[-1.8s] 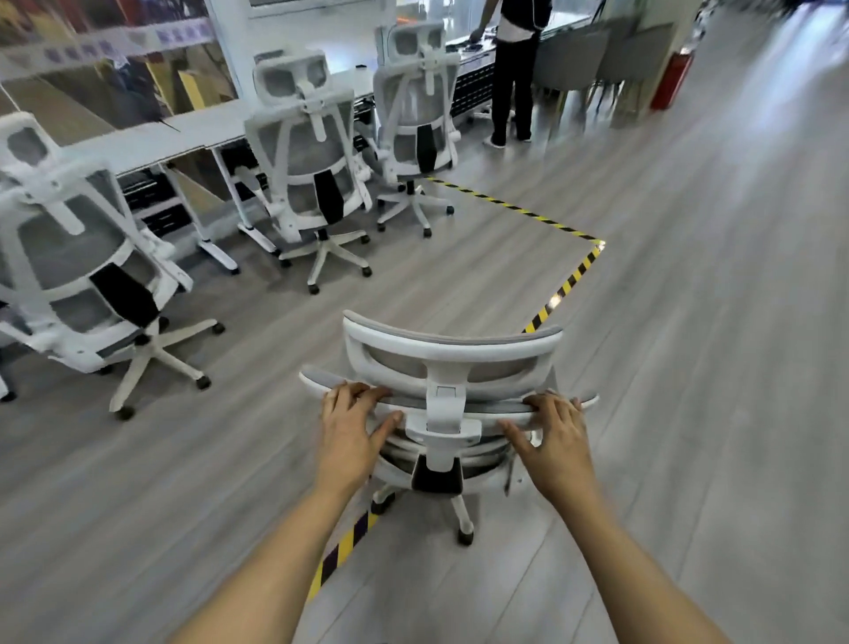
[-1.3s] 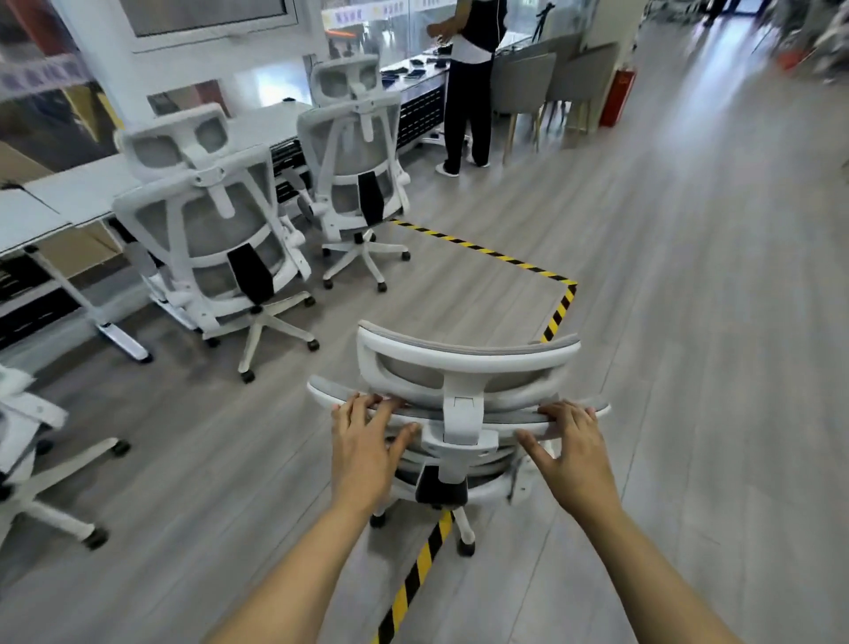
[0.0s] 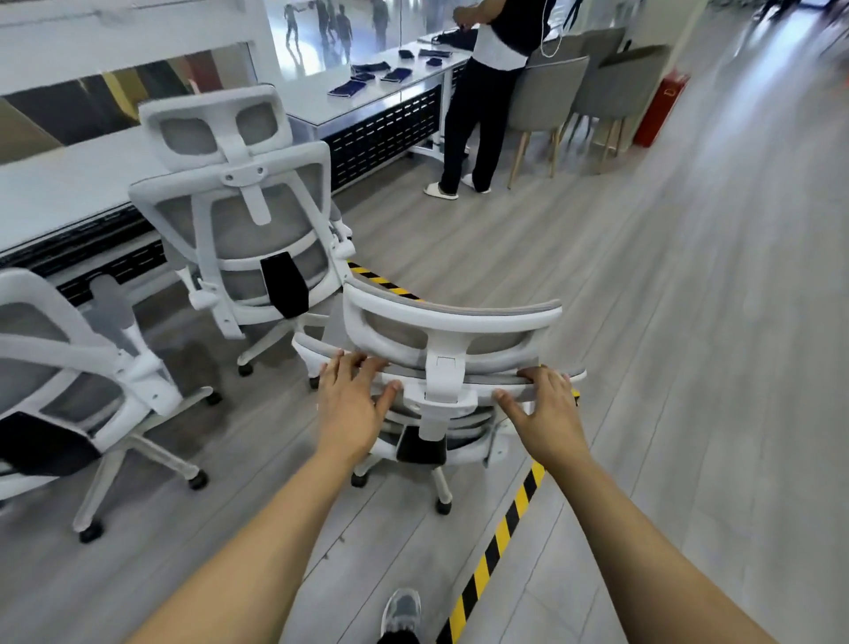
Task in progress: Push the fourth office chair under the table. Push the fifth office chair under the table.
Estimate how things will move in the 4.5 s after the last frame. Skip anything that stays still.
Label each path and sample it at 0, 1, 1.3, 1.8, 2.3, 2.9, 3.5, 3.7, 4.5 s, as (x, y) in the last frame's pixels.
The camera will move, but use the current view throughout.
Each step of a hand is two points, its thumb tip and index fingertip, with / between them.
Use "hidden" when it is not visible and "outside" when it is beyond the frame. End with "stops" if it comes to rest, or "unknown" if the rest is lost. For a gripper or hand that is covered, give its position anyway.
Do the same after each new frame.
white office chair with grey mesh: (435, 398) (413, 429) stops
left hand: (394, 380)/(385, 363) outside unknown
right hand: (500, 389)/(520, 377) outside unknown

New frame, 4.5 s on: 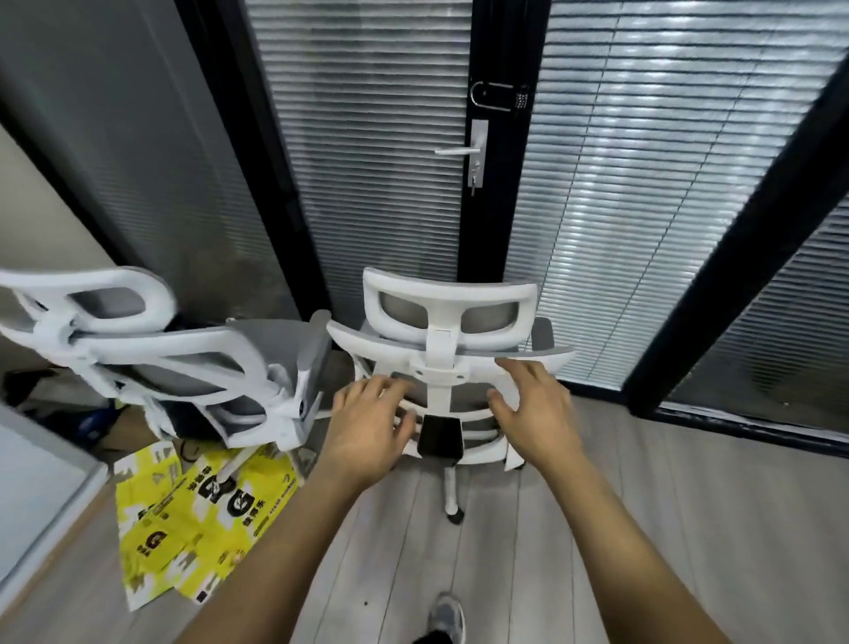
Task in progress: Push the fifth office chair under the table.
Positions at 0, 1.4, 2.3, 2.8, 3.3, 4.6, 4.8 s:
white office chair with grey mesh: (444, 388) (520, 604) hidden hidden hidden hidden hidden
left hand: (410, 408)/(410, 388) (456, 550)/(468, 523) unknown
right hand: (493, 390)/(500, 360) outside unknown

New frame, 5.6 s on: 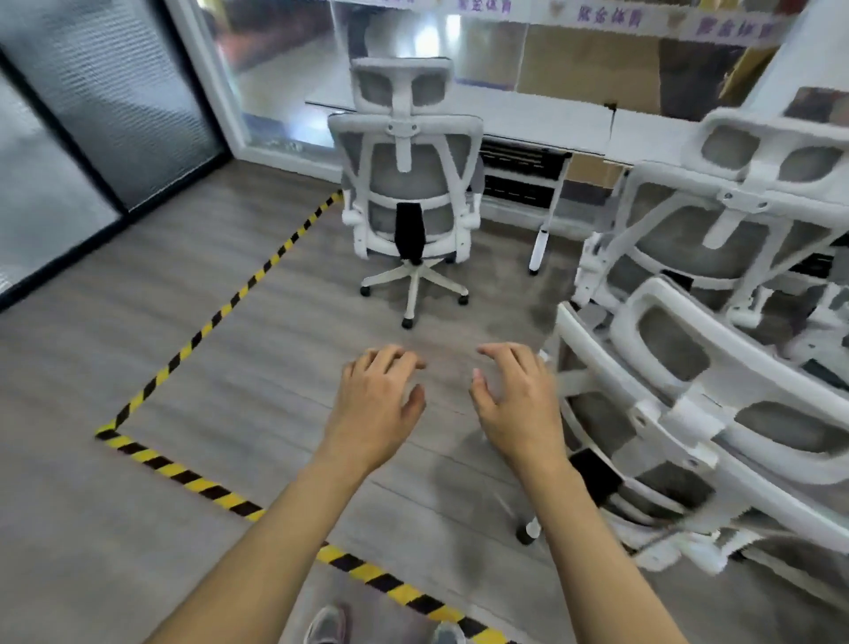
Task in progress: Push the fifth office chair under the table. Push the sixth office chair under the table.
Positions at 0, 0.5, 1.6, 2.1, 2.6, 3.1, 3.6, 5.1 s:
left hand: (416, 385)/(419, 368) outside unknown
right hand: (477, 373)/(481, 352) outside unknown

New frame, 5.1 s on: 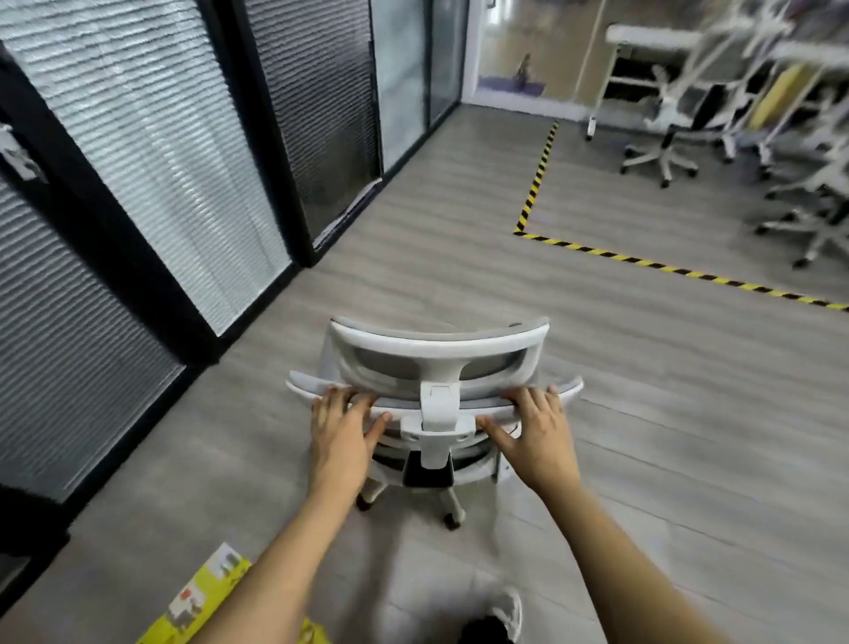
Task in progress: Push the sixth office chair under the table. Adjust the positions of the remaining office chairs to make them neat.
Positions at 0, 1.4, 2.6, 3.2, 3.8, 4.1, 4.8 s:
white office chair with grey mesh: (435, 422) (684, 225) (744, 149) (752, 138) (760, 136) stops
left hand: (392, 410)/(383, 395) (716, 145)/(709, 144) (764, 88)/(768, 75) (768, 74)/(771, 66) (712, 46)/(714, 42) (695, 35)/(696, 31) (686, 11)/(688, 8)
right hand: (489, 415)/(509, 399) (774, 165)/(780, 169) (820, 86)/(823, 86) (825, 69)/(827, 67) (740, 49)/(743, 41) (719, 43)/(723, 34) (710, 18)/(715, 13)

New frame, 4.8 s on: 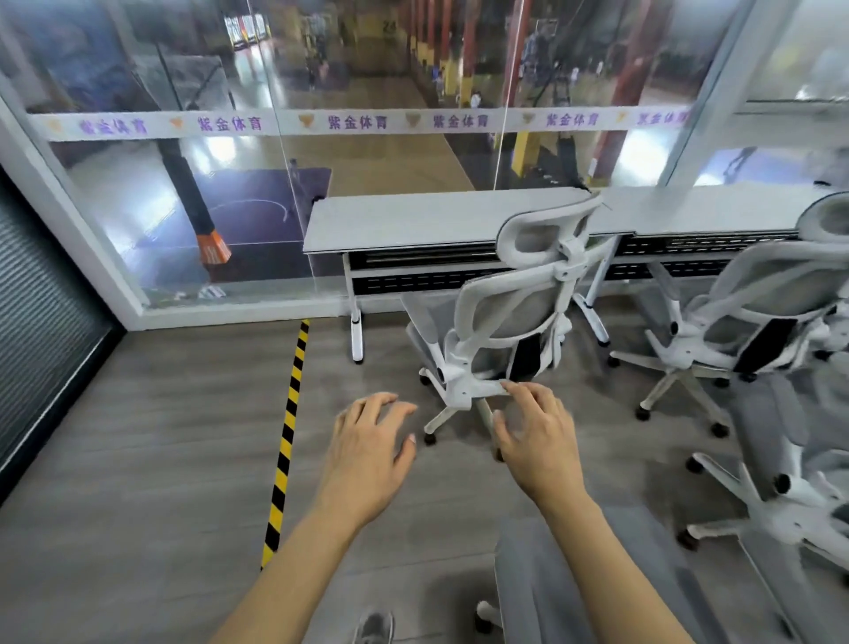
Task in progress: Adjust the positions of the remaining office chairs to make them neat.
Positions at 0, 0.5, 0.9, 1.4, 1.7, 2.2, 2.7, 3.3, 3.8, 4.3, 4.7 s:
white office chair with grey mesh: (511, 321) (511, 321) (522, 315) (511, 322) (489, 326) (478, 322) (468, 314) (461, 314) (461, 309) (410, 348) (410, 348)
left hand: (409, 427)/(412, 401) (459, 291)/(463, 281) (508, 273)/(510, 254) (469, 265)/(472, 264) (440, 259)/(437, 259) (443, 252)/(437, 252) (438, 247)/(432, 245) (433, 246)/(426, 238) (450, 231)/(449, 225) (563, 207)/(565, 204) (675, 206)/(675, 208)
right hand: (498, 409)/(503, 381) (525, 301)/(533, 283) (571, 255)/(579, 241) (556, 241)/(554, 233) (537, 264)/(538, 249) (519, 252)/(527, 248) (512, 245)/(520, 239) (507, 245)/(516, 241) (519, 241)/(521, 235) (602, 211)/(605, 202) (719, 212)/(723, 204)

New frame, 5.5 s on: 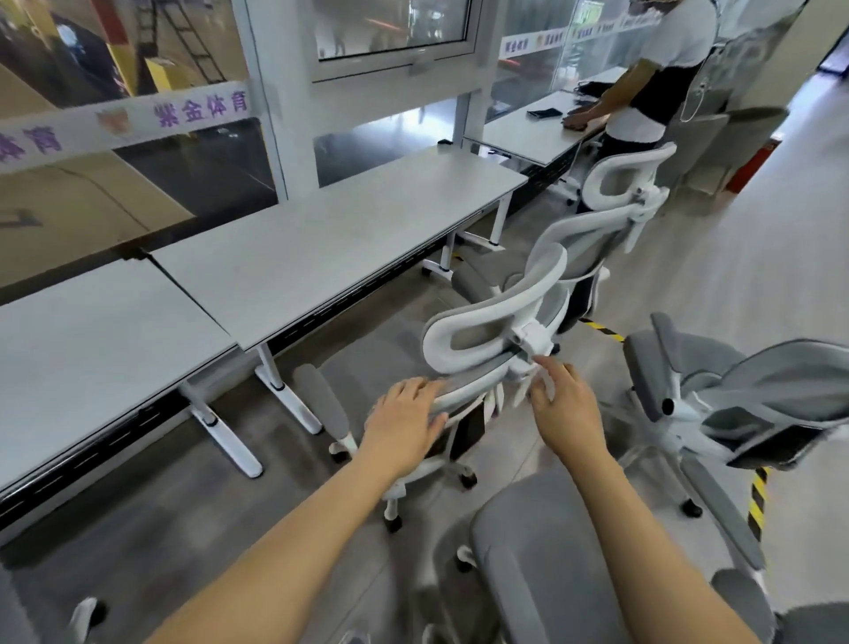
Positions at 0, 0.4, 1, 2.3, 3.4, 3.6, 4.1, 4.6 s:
white office chair with grey mesh: (458, 392) (477, 373) (433, 422) (378, 463) (360, 471) (348, 463) stops
left hand: (444, 412)/(439, 381) (444, 406)/(437, 390) (386, 476)/(375, 452) (310, 559)/(295, 532) (337, 592)/(329, 556) (414, 590)/(407, 551) (727, 585)/(717, 542) outside
right hand: (539, 380)/(535, 358) (556, 345)/(545, 322) (510, 375)/(499, 360) (453, 415)/(442, 398) (499, 459)/(484, 424) (544, 484)/(534, 443) (838, 507)/(829, 450) outside

